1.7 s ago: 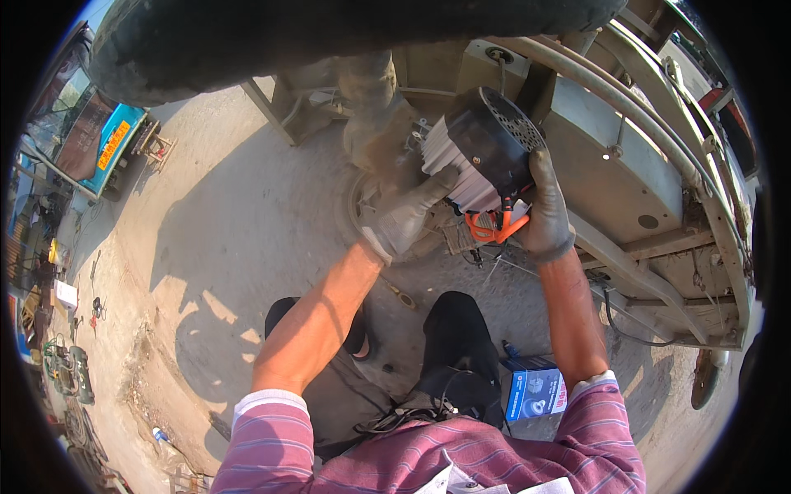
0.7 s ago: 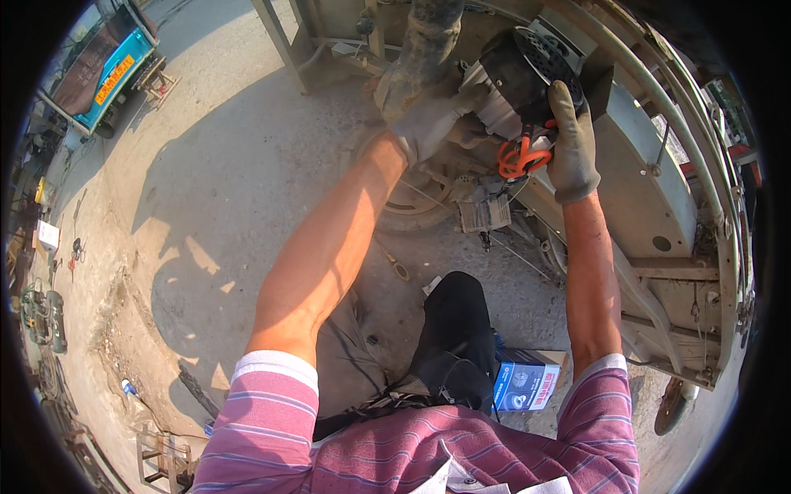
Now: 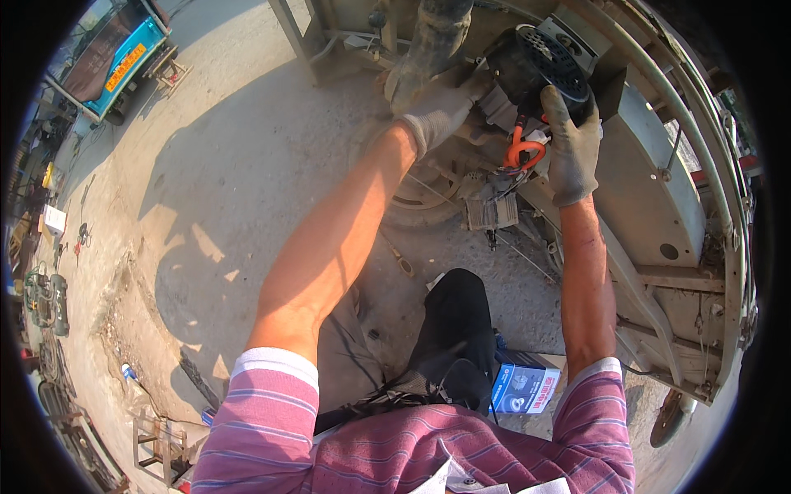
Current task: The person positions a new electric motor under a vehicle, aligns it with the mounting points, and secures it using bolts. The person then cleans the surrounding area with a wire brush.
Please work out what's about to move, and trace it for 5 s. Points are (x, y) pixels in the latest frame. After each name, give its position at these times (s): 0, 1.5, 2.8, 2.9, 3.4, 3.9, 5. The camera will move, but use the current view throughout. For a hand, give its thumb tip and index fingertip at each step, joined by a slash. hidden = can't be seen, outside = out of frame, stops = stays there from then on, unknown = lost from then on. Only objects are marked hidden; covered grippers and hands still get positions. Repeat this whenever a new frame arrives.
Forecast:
black and silver electric motor with orange cable: (531, 82) (519, 94) (512, 106) (510, 106) (508, 98) (500, 93) (502, 93)
left hand: (485, 83)/(476, 66) (493, 130)/(466, 89) (484, 168)/(480, 132) (491, 175)/(485, 136) (491, 163)/(478, 119) (477, 165)/(475, 130) (482, 188)/(468, 128)
right hand: (545, 89)/(564, 74) (532, 110)/(564, 90) (535, 118)/(574, 86) (524, 121)/(567, 68) (523, 107)/(561, 61) (513, 86)/(567, 65) (540, 89)/(545, 76)

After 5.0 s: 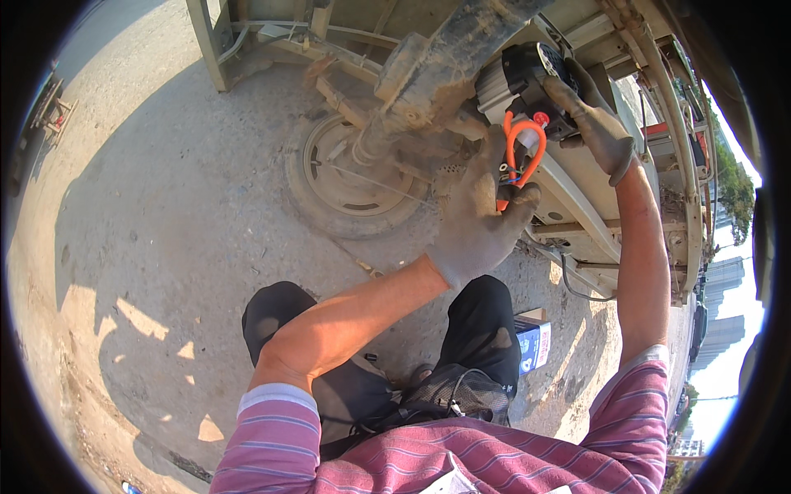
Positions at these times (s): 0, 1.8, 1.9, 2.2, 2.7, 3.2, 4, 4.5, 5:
black and silver electric motor with orange cable: (525, 91) (534, 92) (535, 91) (542, 93) (540, 102) (538, 103) (537, 98) (532, 95) (544, 95)
left hand: (526, 195)/(498, 130) (520, 203)/(511, 152) (518, 203)/(509, 153) (502, 190)/(498, 151) (430, 124)/(436, 120) (431, 114)/(439, 107) (488, 134)/(494, 119) (469, 116)/(488, 112) (475, 122)/(499, 107)
right hand: (561, 91)/(546, 71) (557, 76)/(544, 60) (557, 77)/(547, 62) (545, 68)/(540, 58) (564, 74)/(544, 77) (560, 66)/(543, 79) (549, 71)/(544, 63) (523, 66)/(545, 54) (541, 65)/(552, 58)

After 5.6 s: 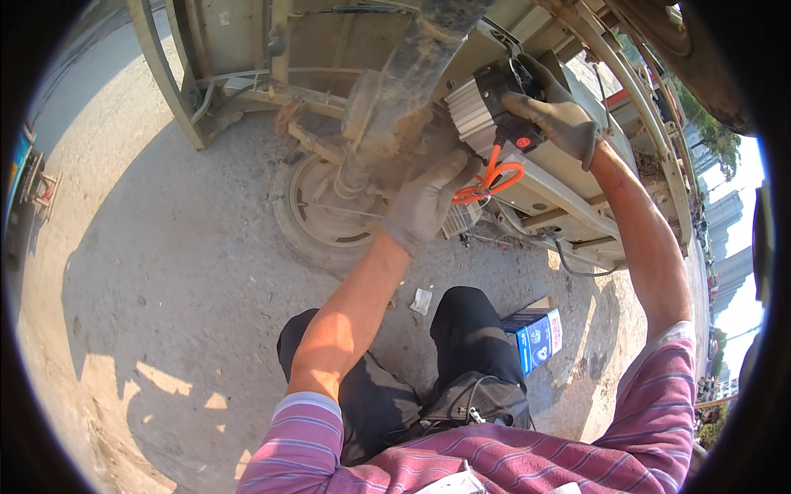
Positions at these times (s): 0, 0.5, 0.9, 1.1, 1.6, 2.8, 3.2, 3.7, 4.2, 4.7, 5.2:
black and silver electric motor with orange cable: (494, 111) (501, 118) (503, 125) (499, 126) (496, 115) (481, 110) (475, 107) (474, 108) (470, 111) (475, 111) (512, 125)
left hand: (454, 166)/(465, 151) (470, 173)/(476, 148) (480, 179)/(487, 157) (489, 190)/(493, 157) (504, 183)/(499, 151) (501, 176)/(504, 162) (497, 180)/(496, 162) (491, 178)/(495, 166) (479, 184)/(482, 173) (461, 188)/(466, 173) (545, 90)/(545, 62)
right hand: (506, 102)/(517, 62) (520, 143)/(530, 60) (531, 161)/(521, 63) (533, 156)/(517, 62) (519, 125)/(506, 55) (486, 110)/(465, 45) (481, 117)/(483, 43) (479, 123)/(492, 43) (476, 132)/(488, 48) (470, 127)/(482, 45) (578, 70)/(548, 34)

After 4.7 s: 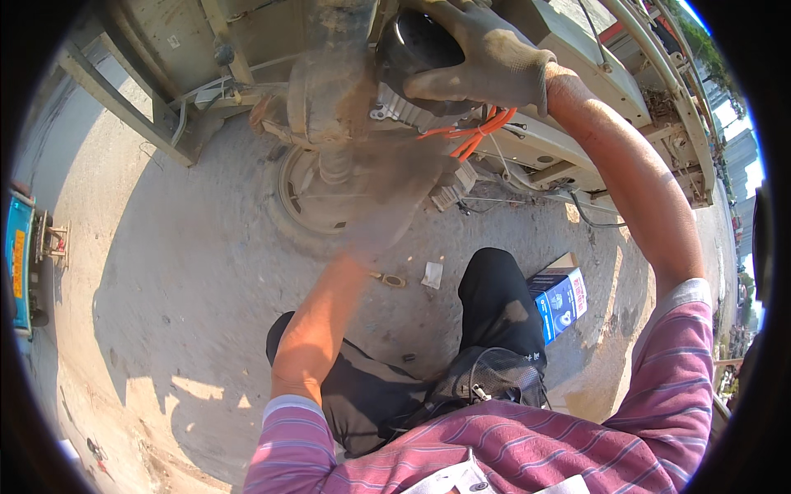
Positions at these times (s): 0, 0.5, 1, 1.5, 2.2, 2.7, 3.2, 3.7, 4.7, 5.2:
black and silver electric motor with orange cable: (424, 72) (468, 79) (465, 85) (444, 66) (443, 58) (458, 65) (455, 66) (462, 67) (450, 65) (450, 64)
left hand: (425, 164)/(435, 142) (481, 26)/outside (459, 64)/outside (448, 34)/outside (466, 29)/outside (493, 69)/outside (487, 65)/outside (509, 69)/outside (488, 50)/outside (482, 50)/outside
right hand: (419, 92)/outside outside (485, 141)/(494, 107) (450, 161)/(457, 105) (467, 153)/(456, 106) (458, 157)/(461, 107) (450, 155)/(461, 107) (446, 150)/(471, 108) (439, 149)/(452, 107) (426, 152)/(453, 106)

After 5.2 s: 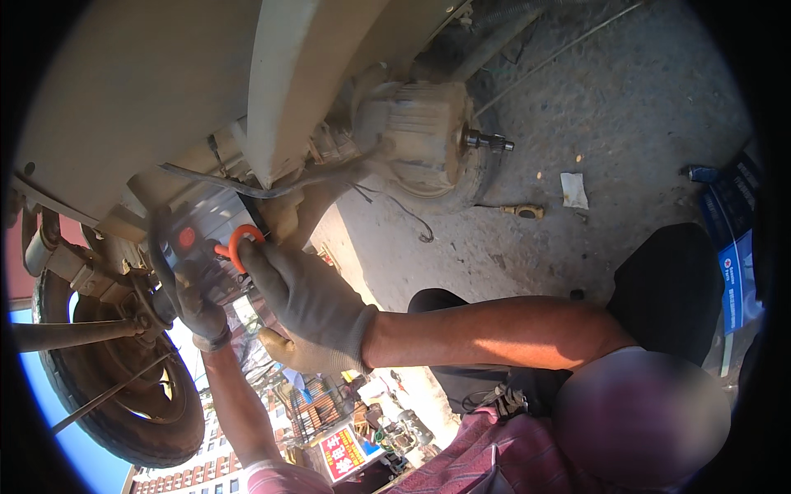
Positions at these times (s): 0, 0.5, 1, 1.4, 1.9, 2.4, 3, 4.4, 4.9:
black and silver electric motor with orange cable: (208, 240) (219, 251) (199, 272) (212, 232) (225, 206) (231, 189) (228, 199) (215, 241) (191, 275)
left hand: (180, 269)/(157, 215) (188, 247)/(156, 210) (173, 283)/(160, 250) (330, 254)/(334, 221) (303, 220)/(299, 182) (322, 186)/(320, 156) (314, 204)/(308, 170) (283, 290)/(257, 238) (266, 329)/(236, 249)
right hand: (268, 327)/(250, 236) (281, 257)/(244, 203) (211, 291)/(151, 231) (249, 263)/(176, 205) (244, 254)/(168, 202) (239, 245)/(166, 194) (237, 249)/(172, 196) (224, 244)/(157, 206) (196, 281)/(134, 250)

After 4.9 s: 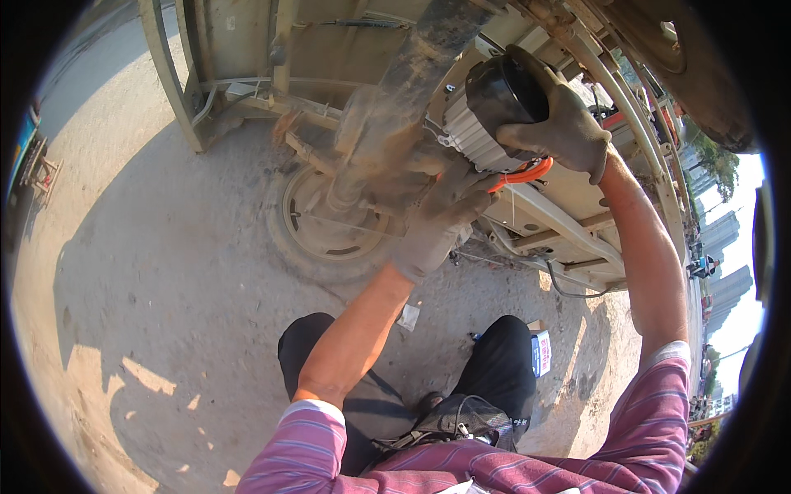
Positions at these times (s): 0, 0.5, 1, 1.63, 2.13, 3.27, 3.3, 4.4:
black and silver electric motor with orange cable: (497, 114) (574, 237) (472, 284) (474, 300) (453, 311) (457, 312) (459, 310) (474, 292)
left hand: (479, 200)/(478, 153) (554, 327)/(550, 262) (498, 337)/(482, 295) (528, 265)/(507, 256) (520, 243)/(506, 257) (460, 143)/(427, 106) (463, 142)/(428, 103) (422, 190)/(397, 141)
right hand: (504, 129)/(514, 51) (621, 251)/(591, 203) (511, 279)/(474, 261) (494, 278)/(467, 270) (491, 282)/(462, 279) (485, 281)/(462, 278) (487, 280)/(463, 278) (499, 274)/(475, 267)

